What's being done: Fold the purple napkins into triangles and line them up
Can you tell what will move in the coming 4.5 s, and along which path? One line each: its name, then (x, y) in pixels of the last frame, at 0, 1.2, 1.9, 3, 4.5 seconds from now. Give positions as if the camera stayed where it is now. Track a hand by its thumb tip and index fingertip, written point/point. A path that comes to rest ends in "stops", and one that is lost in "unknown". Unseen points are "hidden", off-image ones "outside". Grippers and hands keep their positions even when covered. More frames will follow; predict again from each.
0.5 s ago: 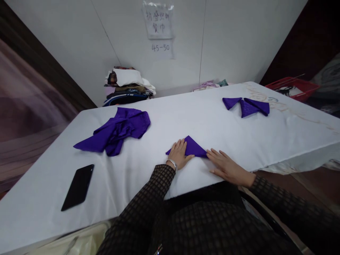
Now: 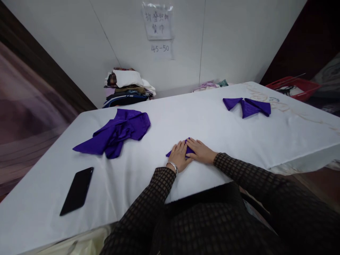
right hand: (186, 155)/(184, 142) (190, 146)/(191, 135) (213, 159)/(208, 149) (209, 160)/(206, 153) (211, 159)/(207, 157)

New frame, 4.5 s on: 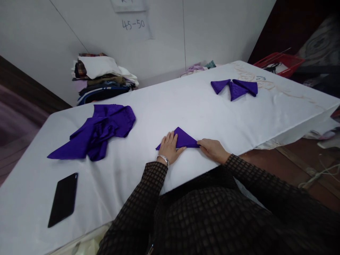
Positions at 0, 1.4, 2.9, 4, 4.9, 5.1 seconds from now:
purple napkin: (180, 140) (181, 141) (175, 141) stops
left hand: (185, 147)/(177, 134) (183, 145)/(177, 135) (156, 145)/(157, 148) (157, 145)/(157, 146) (175, 150)/(172, 138) (174, 152)/(170, 140)
right hand: (201, 146)/(197, 145) (204, 148)/(200, 149) (175, 151)/(173, 134) stops

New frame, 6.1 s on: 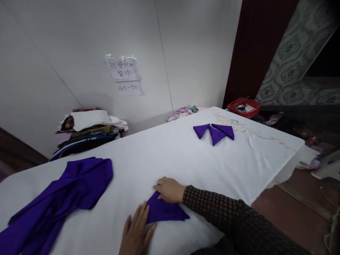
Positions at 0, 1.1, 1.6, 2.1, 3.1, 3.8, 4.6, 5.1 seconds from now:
purple napkin: (164, 210) (180, 181) (175, 182) (164, 175) (163, 179) (162, 182) (162, 185) (162, 186)
left hand: (150, 225)/(151, 206) (169, 179)/(171, 175) (166, 183)/(164, 178) (157, 178)/(155, 173) (157, 186)/(155, 179) (159, 193)/(156, 179) (160, 197)/(155, 175) (160, 198)/(155, 177)
right hand: (158, 200)/(157, 192) (178, 171)/(173, 161) (176, 173)/(173, 163) (177, 162)/(173, 165) (178, 165)/(175, 161) (179, 163)/(177, 161) (179, 165)/(175, 163) (180, 166)/(175, 165)

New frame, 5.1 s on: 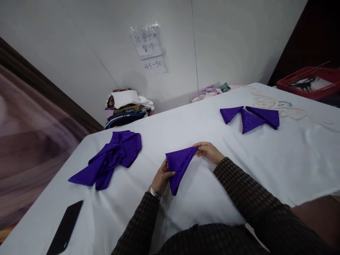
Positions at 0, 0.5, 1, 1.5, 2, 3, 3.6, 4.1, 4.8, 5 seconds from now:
right hand: (198, 149)/(193, 148) (195, 149)/(193, 146) (196, 149)/(193, 143) (201, 150)/(196, 148) (201, 150)/(195, 149) (183, 164)/(183, 154) (184, 163)/(183, 152) (183, 164)/(184, 152) (182, 167)/(180, 155) (184, 167)/(182, 157)

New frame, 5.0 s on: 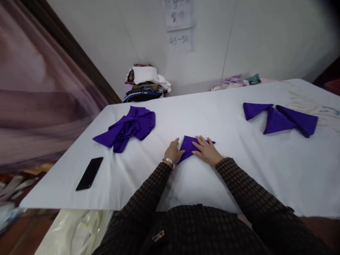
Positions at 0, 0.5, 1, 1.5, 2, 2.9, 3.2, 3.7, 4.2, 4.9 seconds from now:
left hand: (183, 151)/(179, 138) (175, 159)/(173, 159) (181, 164)/(182, 160) (177, 164)/(180, 163) (181, 160)/(179, 156) (186, 156)/(189, 154) (181, 156)/(187, 153) (172, 154)/(181, 152) (169, 152)/(174, 149) (167, 149)/(168, 149)
right hand: (192, 151)/(191, 142) (193, 153)/(193, 144) (193, 153)/(193, 144) (192, 154)/(192, 144) (192, 154)/(192, 143) (199, 148)/(198, 140) (207, 146)/(204, 144) (206, 156)/(202, 153) (180, 154)/(181, 143) (182, 155)/(181, 143)

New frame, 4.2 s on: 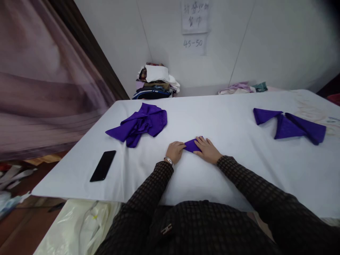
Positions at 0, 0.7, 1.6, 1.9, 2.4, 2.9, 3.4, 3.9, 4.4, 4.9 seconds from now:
purple napkin: (197, 145) (196, 146) (195, 148) (197, 148) (195, 152) (195, 149) (197, 147) (200, 154) (197, 152) (197, 152)
left hand: (181, 149)/(187, 147) (180, 146)/(180, 146) (182, 147)/(180, 147) (181, 147)/(180, 148) (178, 144)/(177, 142) (177, 144)/(175, 136) (179, 148)/(180, 140) (181, 159)/(188, 152) (179, 153)/(182, 147) (178, 151)/(182, 145)
right hand: (194, 152)/(194, 141) (195, 153)/(194, 141) (194, 151)/(194, 141) (200, 144)/(201, 134) (198, 144)/(200, 134) (198, 140)/(198, 132) (200, 142)/(199, 131) (201, 142)/(200, 133) (198, 142)/(197, 138) (216, 164)/(216, 157)

